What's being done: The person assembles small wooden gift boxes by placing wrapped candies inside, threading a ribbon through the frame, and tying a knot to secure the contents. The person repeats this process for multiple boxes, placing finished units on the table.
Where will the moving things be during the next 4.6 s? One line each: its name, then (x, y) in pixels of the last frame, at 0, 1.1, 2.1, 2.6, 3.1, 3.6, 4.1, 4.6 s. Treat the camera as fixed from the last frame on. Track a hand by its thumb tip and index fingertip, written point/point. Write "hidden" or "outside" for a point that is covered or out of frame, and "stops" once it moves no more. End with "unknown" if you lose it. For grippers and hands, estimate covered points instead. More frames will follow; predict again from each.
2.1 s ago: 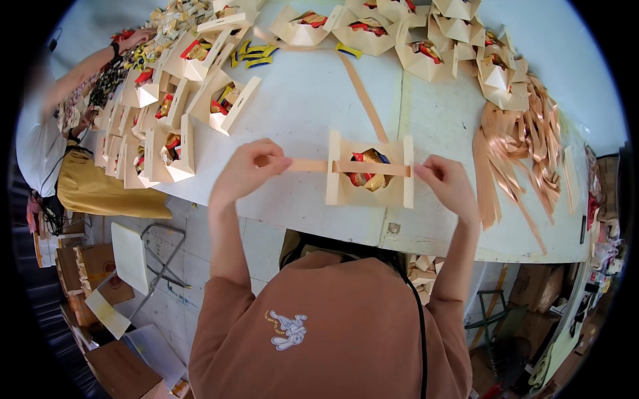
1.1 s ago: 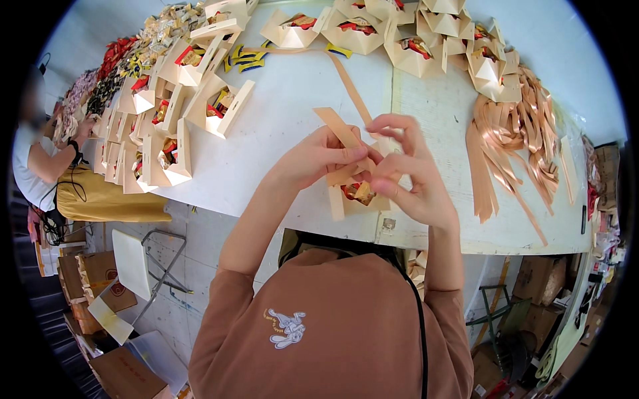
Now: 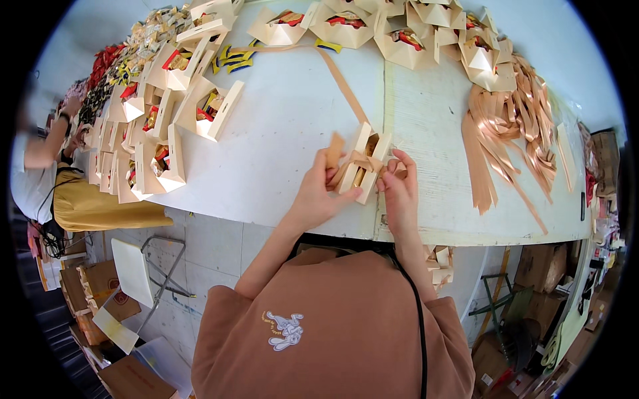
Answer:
wooden gift box with candies: (363, 165) (362, 168) (361, 166) (358, 167) (357, 166) (360, 165) (358, 174) (356, 175)
peach satin ribbon: (363, 163) (364, 164) (361, 157) (358, 163) (360, 167) (362, 191) (359, 168) (363, 168)
left hand: (354, 182)/(344, 157) (353, 184)/(357, 154) (354, 172)/(346, 143) (347, 167)/(351, 156) (337, 165)/(337, 166) (350, 182)/(352, 178) (336, 185)/(330, 187) (351, 185)/(361, 180)
right hand: (385, 172)/(392, 151) (369, 171)/(377, 129) (352, 192)/(364, 124) (362, 177)/(373, 129) (377, 168)/(382, 157) (371, 164)/(374, 163) (393, 163)/(393, 155) (385, 152)/(386, 150)

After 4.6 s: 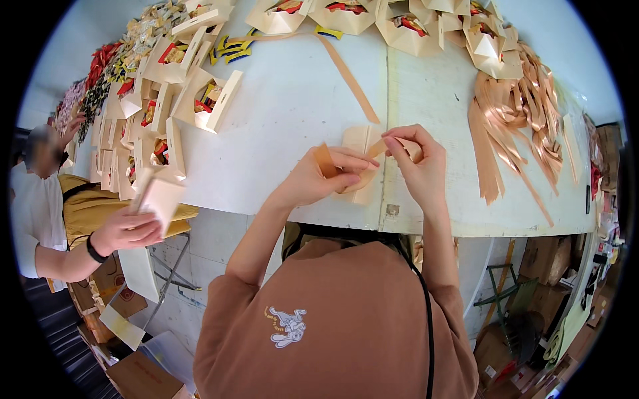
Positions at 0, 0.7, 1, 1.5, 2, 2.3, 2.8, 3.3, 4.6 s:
wooden gift box with candies: (359, 165) (353, 165) (353, 164) (353, 161) (359, 160) (362, 163) (370, 157) (414, 210) hidden
peach satin ribbon: (367, 157) (358, 154) (359, 153) (361, 142) (366, 156) (367, 153) (374, 157) (418, 211) hidden
wooden gift box with candies: hidden (201, 169) (201, 169) (201, 169) (201, 169) (201, 169) (201, 169) (201, 169) (287, 149)
peach satin ribbon: (345, 74) (345, 74) (345, 74) (345, 74) (345, 74) (345, 74) (345, 74) (345, 74) (322, 80)
left hand: (355, 175)/(366, 169) (341, 172)/(340, 172) (343, 175)/(341, 174) (353, 161)/(360, 155) (358, 149)/(337, 150) (361, 156)/(344, 155) (363, 156)/(350, 158) (400, 206)/(383, 197) (328, 174)/(330, 157)
right hand: (390, 140)/(390, 138) (382, 128)/(386, 126) (384, 127)/(385, 127) (367, 132)/(367, 129) (393, 148)/(376, 145) (372, 155)/(376, 154) (372, 164)/(380, 162) (446, 210)/(446, 210) (388, 134)/(393, 131)

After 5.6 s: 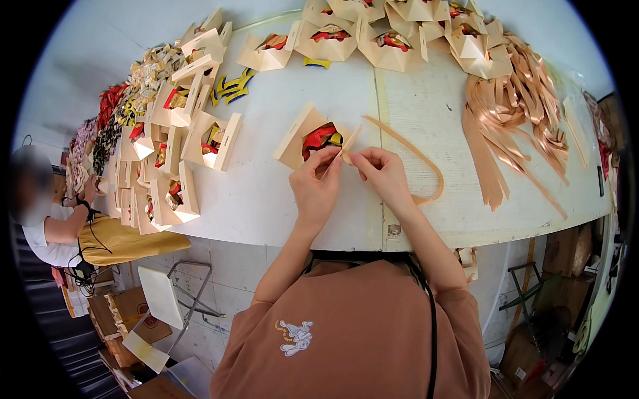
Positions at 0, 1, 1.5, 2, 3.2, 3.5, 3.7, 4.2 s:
wooden gift box with candies: (318, 143) (350, 162) (358, 158) (359, 159) (355, 165) (342, 176) (340, 183) (348, 187)
peach satin ribbon: (431, 168) (373, 147) (424, 142) (425, 143) (355, 160) (342, 174) (340, 178) (350, 171)
left hand: (338, 158)/(337, 149) (299, 145)/(289, 135) (325, 164)/(321, 142) (325, 167)/(324, 142) (308, 167)/(309, 170) (259, 177)/(259, 183) (247, 167)/(255, 175) (355, 163)/(358, 157)
right hand: (353, 157)/(355, 167) (383, 127)/(391, 125) (328, 144)/(337, 148) (325, 150)/(334, 154) (410, 148)/(410, 140) (442, 154)/(439, 146) (443, 147)/(446, 133) (358, 146)/(364, 128)

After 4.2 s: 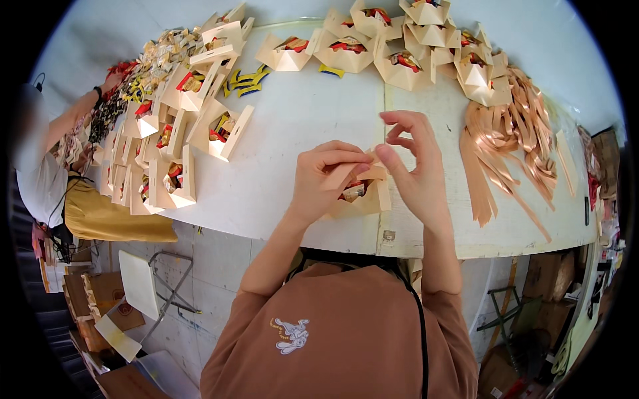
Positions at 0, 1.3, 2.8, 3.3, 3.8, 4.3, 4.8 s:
peach satin ribbon: (359, 172) (359, 182) (362, 190) (364, 191) (355, 196) (353, 196) (356, 191)
left hand: (363, 166)/(366, 161) (306, 171)/(304, 174) (352, 220)/(356, 172) (348, 207)/(360, 172) (341, 202)/(345, 192) (346, 199)/(344, 203) (333, 206)/(329, 207)
right hand: (371, 149)/(378, 133) (418, 165)/(414, 171) (360, 195)/(372, 160) (362, 193)/(373, 157) (366, 195)/(370, 183) (363, 191)/(360, 173) (384, 197)/(382, 191)

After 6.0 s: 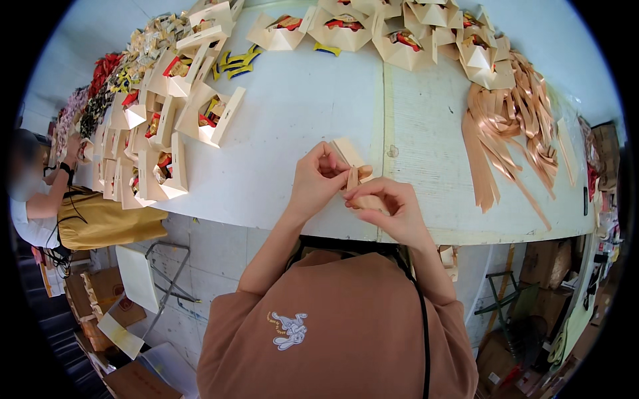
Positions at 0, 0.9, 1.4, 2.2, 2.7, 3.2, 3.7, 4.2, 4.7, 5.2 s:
wooden gift box with candies: (354, 175) (362, 173) (380, 197) hidden hidden hidden hidden hidden hidden hidden
peach satin ribbon: (359, 176) (372, 172) (380, 190) hidden hidden hidden hidden hidden hidden hidden
wooden gift box with candies: (211, 114) (211, 114) (211, 114) (208, 111) (256, 116) (294, 116) (317, 128) (321, 136) stops
peach satin ribbon: hidden hidden hidden (476, 159) (450, 144) (453, 142) (448, 151) (440, 140) (414, 135) (409, 179)
peach satin ribbon: hidden hidden hidden hidden hidden hidden hidden hidden (438, 199) (447, 137)
left hand: (351, 167)/(332, 165) (360, 176)/(351, 180) (366, 201)/(358, 194) (236, 149)/(225, 128) (282, 145)/(283, 134) (329, 144)/(328, 131) (343, 169)/(348, 158) (341, 178)/(347, 165) (400, 183)/(399, 157) (349, 217)/(348, 221)
right hand: (363, 196)/(358, 190) (369, 181)/(375, 178) (403, 194)/(404, 195) (475, 190)/(475, 186) (435, 177)/(436, 175) (435, 179)/(428, 159) (434, 193)/(431, 185) (424, 153)/(426, 142) (400, 166)/(394, 151) (423, 157)/(415, 146)

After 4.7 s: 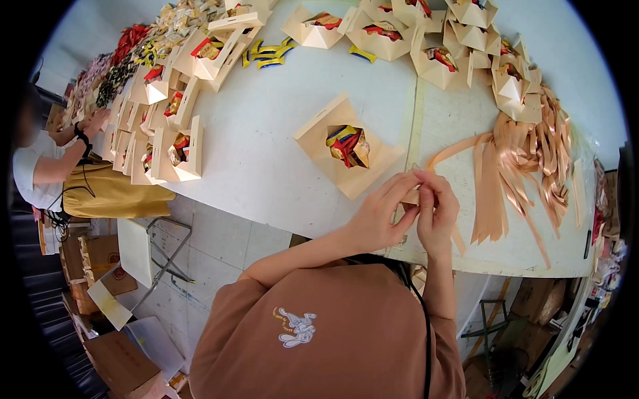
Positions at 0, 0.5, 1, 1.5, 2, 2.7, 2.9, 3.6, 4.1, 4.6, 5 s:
wooden gift box with candies: (348, 146) (348, 146) (348, 146) (348, 146) (345, 147) (348, 157) (350, 168) (378, 184) (374, 178) stops
peach satin ribbon: (439, 160) (427, 201) (354, 228) (380, 242) (379, 230) (378, 234) (382, 234) (406, 188) (417, 162) (452, 141) (442, 138)
peach satin ribbon: (452, 227) (468, 164) (480, 206) (477, 174) stops
left hand: (418, 205)/(422, 179) (364, 233)/(363, 237) (305, 284)/(301, 291) (375, 199)/(380, 183) (360, 177)/(358, 166) (374, 189)/(370, 169) (386, 201)/(389, 186) (371, 168)/(368, 162) (353, 156)/(344, 155) (337, 194)/(334, 171) (341, 201)/(345, 169)
right hand: (421, 187)/(418, 172) (441, 178)/(436, 167) (470, 142)/(470, 126) (405, 209)/(403, 212) (378, 180)/(373, 184) (385, 188)/(380, 193) (394, 190)/(389, 202) (418, 176)/(426, 195) (460, 146)/(465, 136) (408, 152)/(407, 157) (378, 182)/(377, 181)

